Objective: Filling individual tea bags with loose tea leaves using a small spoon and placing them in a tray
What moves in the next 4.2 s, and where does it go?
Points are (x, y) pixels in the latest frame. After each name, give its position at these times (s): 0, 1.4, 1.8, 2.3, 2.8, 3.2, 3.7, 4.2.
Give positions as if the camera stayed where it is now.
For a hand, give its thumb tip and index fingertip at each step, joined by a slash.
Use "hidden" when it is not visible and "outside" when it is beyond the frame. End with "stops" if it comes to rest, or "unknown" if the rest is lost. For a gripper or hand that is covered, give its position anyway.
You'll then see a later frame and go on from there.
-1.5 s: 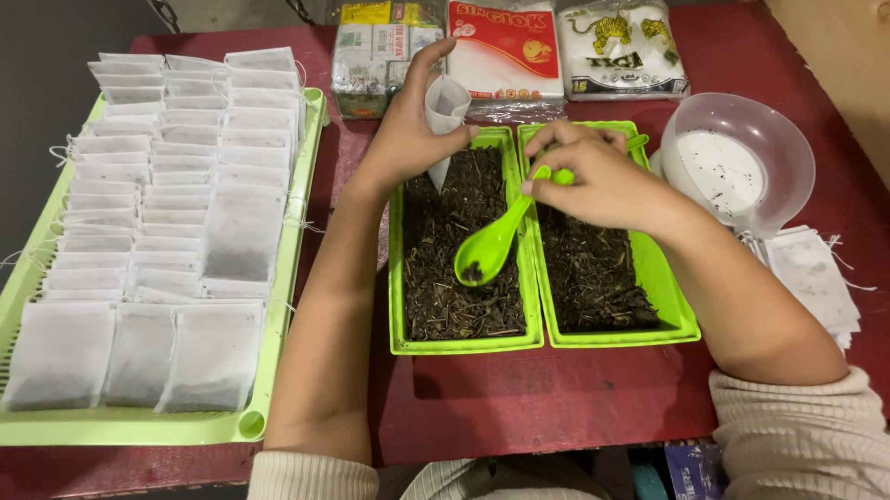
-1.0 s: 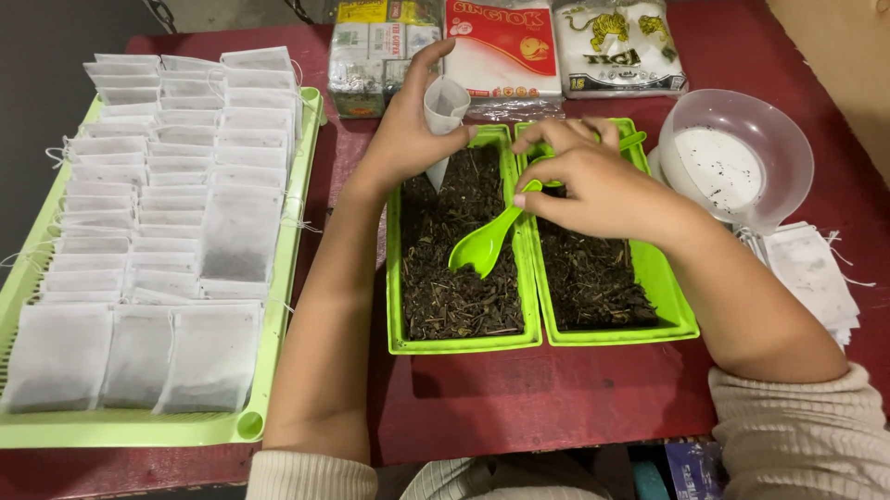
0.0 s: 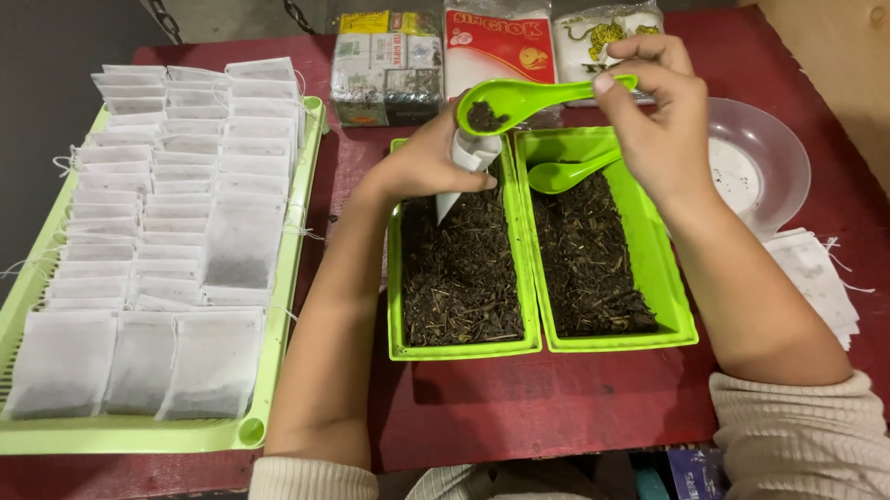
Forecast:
white tea bag: (467, 167) (429, 122) (430, 121) (439, 127) (472, 167) (471, 167) (465, 166) (419, 109)
green plastic spoon: (537, 96) (501, 225) (503, 183) (527, 153) (545, 93) (539, 88) (541, 92) (499, 212)
left hand: (491, 188)/(491, 114) (465, 121)/(434, 39) (465, 119)/(435, 38) (472, 132)/(449, 47) (501, 179)/(499, 90) (502, 179)/(514, 122) (495, 182)/(495, 88) (470, 98)/(407, 10)
right hand: (599, 80)/(596, 80) (516, 200)/(517, 205) (532, 174)/(524, 164) (575, 115)/(577, 127) (610, 71)/(607, 78) (602, 81)/(596, 70) (608, 73)/(602, 77) (526, 168)/(524, 133)

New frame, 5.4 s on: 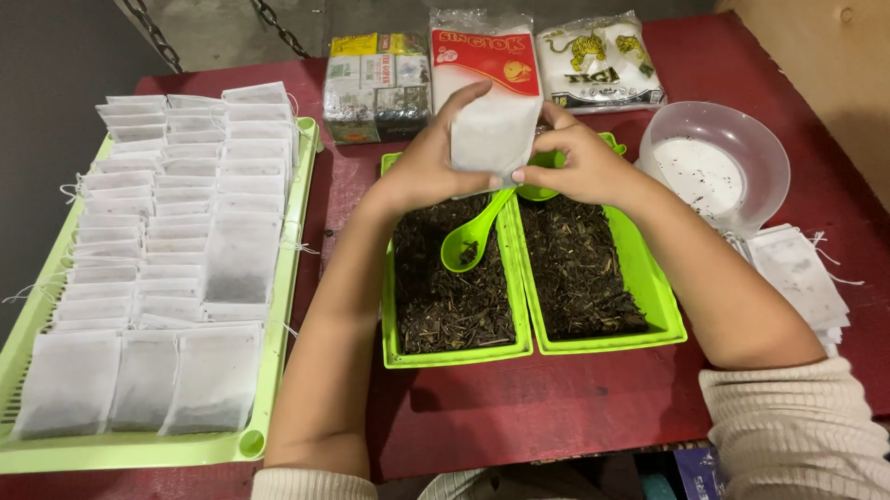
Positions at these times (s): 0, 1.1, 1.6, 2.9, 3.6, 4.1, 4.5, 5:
white tea bag: (494, 136) (487, 163) (470, 131) (445, 121) (485, 143) (491, 154) (494, 150) (498, 140)
green plastic spoon: (485, 219) (485, 219) (485, 213) (481, 171) hidden hidden hidden hidden
left hand: (497, 186)/(489, 86) (497, 192)/(503, 158) (490, 162)/(474, 111) (460, 131)/(438, 86) (497, 183)/(489, 134) (492, 194)/(493, 157) stops
right hand: (515, 177)/(511, 166) (504, 200)/(493, 179) (514, 198)/(522, 187) (511, 168)/(512, 155) (504, 187)/(507, 174) (511, 196)/(507, 182) (513, 195)/(507, 180) (511, 188)/(513, 169)

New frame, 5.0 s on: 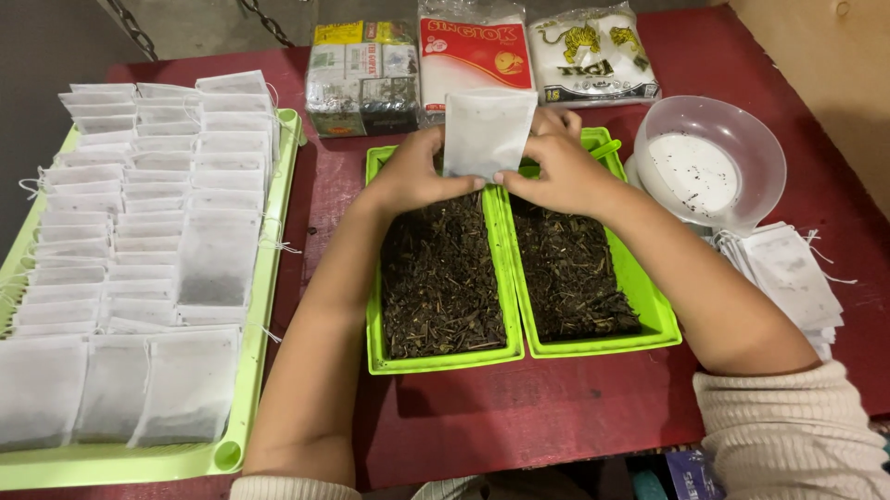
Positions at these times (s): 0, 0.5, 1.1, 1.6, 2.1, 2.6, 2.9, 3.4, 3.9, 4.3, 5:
right hand: (500, 185)/(502, 166) (500, 173)/(502, 154) (502, 176)/(505, 156) (500, 184)/(499, 163) (500, 182)/(498, 170) (501, 184)/(501, 166) (497, 191)/(498, 168) (498, 185)/(505, 165) (501, 175)/(505, 155) (502, 166)/(504, 151) (495, 178)/(499, 157)

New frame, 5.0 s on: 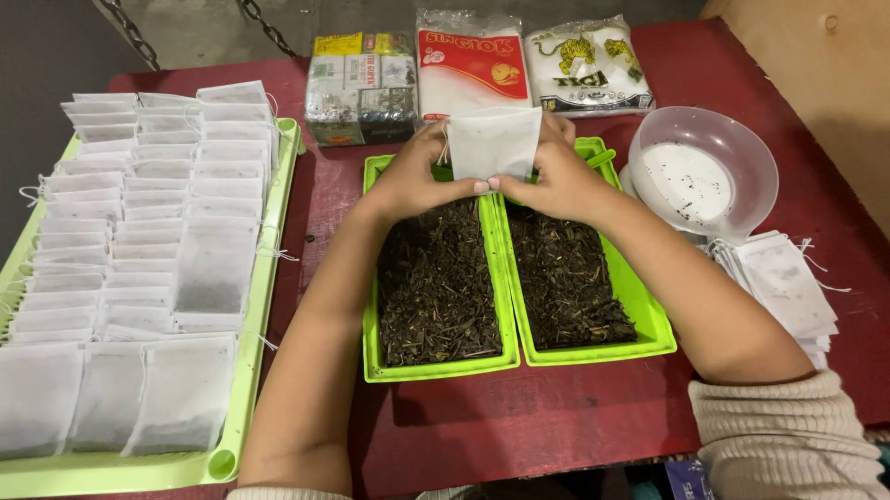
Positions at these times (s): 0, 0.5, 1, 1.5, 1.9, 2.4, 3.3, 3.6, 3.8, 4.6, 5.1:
white tea bag: (494, 146) (481, 137) (467, 132) (469, 120) (474, 130) (477, 125) (471, 131) (472, 129) (471, 129) (469, 131) (505, 91)
left hand: (486, 187)/(480, 157) (472, 181)/(473, 156) (469, 175)/(466, 126) (475, 179)/(476, 133) (473, 179)/(475, 134) (482, 183)/(484, 145) (481, 189)/(493, 148) (479, 187)/(489, 145) (483, 188)/(491, 148) (483, 193)/(483, 131) (429, 122)/(428, 120)
right hand: (490, 186)/(494, 166) (499, 187)/(502, 169) (504, 184)/(517, 173) (499, 175)/(512, 166) (494, 180)/(505, 165) (493, 184)/(496, 167) (510, 187)/(514, 168) (512, 182)/(514, 167) (515, 179)/(520, 167) (520, 134)/(512, 129) (520, 127)/(523, 123)

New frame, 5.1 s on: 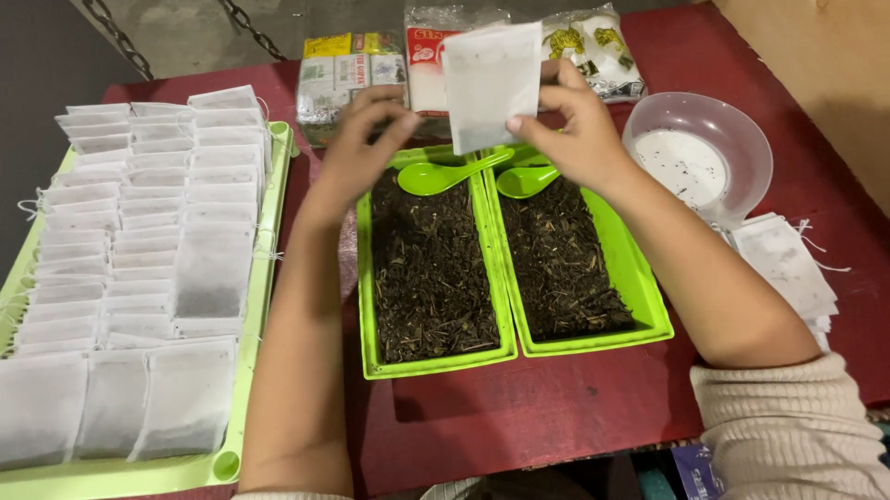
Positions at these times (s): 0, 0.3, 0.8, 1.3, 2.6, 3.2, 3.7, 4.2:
white tea bag: (492, 86) (513, 74) (505, 103) (610, 57) (685, 152) stops
left hand: (417, 119)/(417, 118) (420, 143)/(423, 139) (412, 139)/(415, 141) (396, 128)/(412, 132) (448, 176)/(451, 154) (448, 177)/(448, 159) stops
right hand: (509, 121)/(512, 117) (525, 106)/(527, 100) (522, 121)/(536, 131) (632, 89)/(647, 86) (729, 145)/(748, 147) (728, 147)/(738, 142) (727, 148)/(735, 142) (709, 155)/(711, 140)

